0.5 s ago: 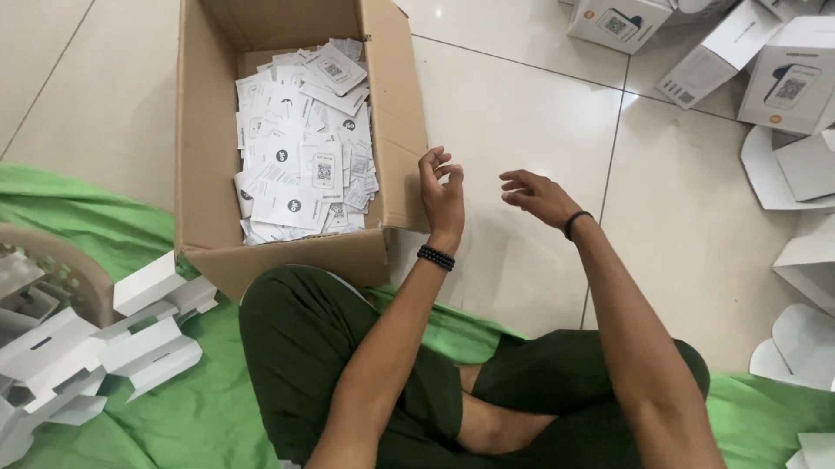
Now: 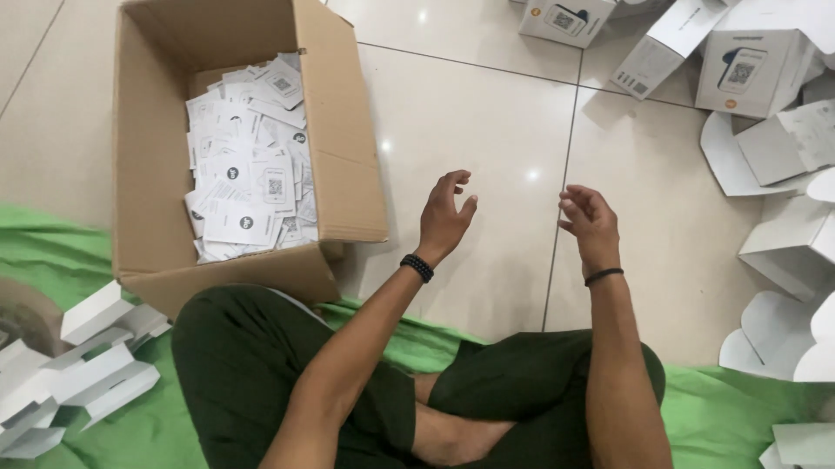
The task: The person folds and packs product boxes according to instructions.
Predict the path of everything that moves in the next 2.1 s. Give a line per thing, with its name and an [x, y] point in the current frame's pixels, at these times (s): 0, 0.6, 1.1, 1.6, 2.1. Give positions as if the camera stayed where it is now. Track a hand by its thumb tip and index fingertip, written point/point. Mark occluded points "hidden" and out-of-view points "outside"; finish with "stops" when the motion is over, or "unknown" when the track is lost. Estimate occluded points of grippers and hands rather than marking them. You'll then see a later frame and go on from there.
small white product box: [665, 47] [665, 47] [669, 47] [519, 215] [531, 255]
left hand: [475, 200]/[467, 175] [642, 95]/[619, 62] [633, 84]/[608, 43] [476, 260]/[457, 220] [487, 274]/[464, 225]
right hand: [559, 206]/[560, 192] [647, 182]/[650, 173] [662, 186]/[660, 178] [606, 194]/[606, 185] [550, 248]/[582, 232]

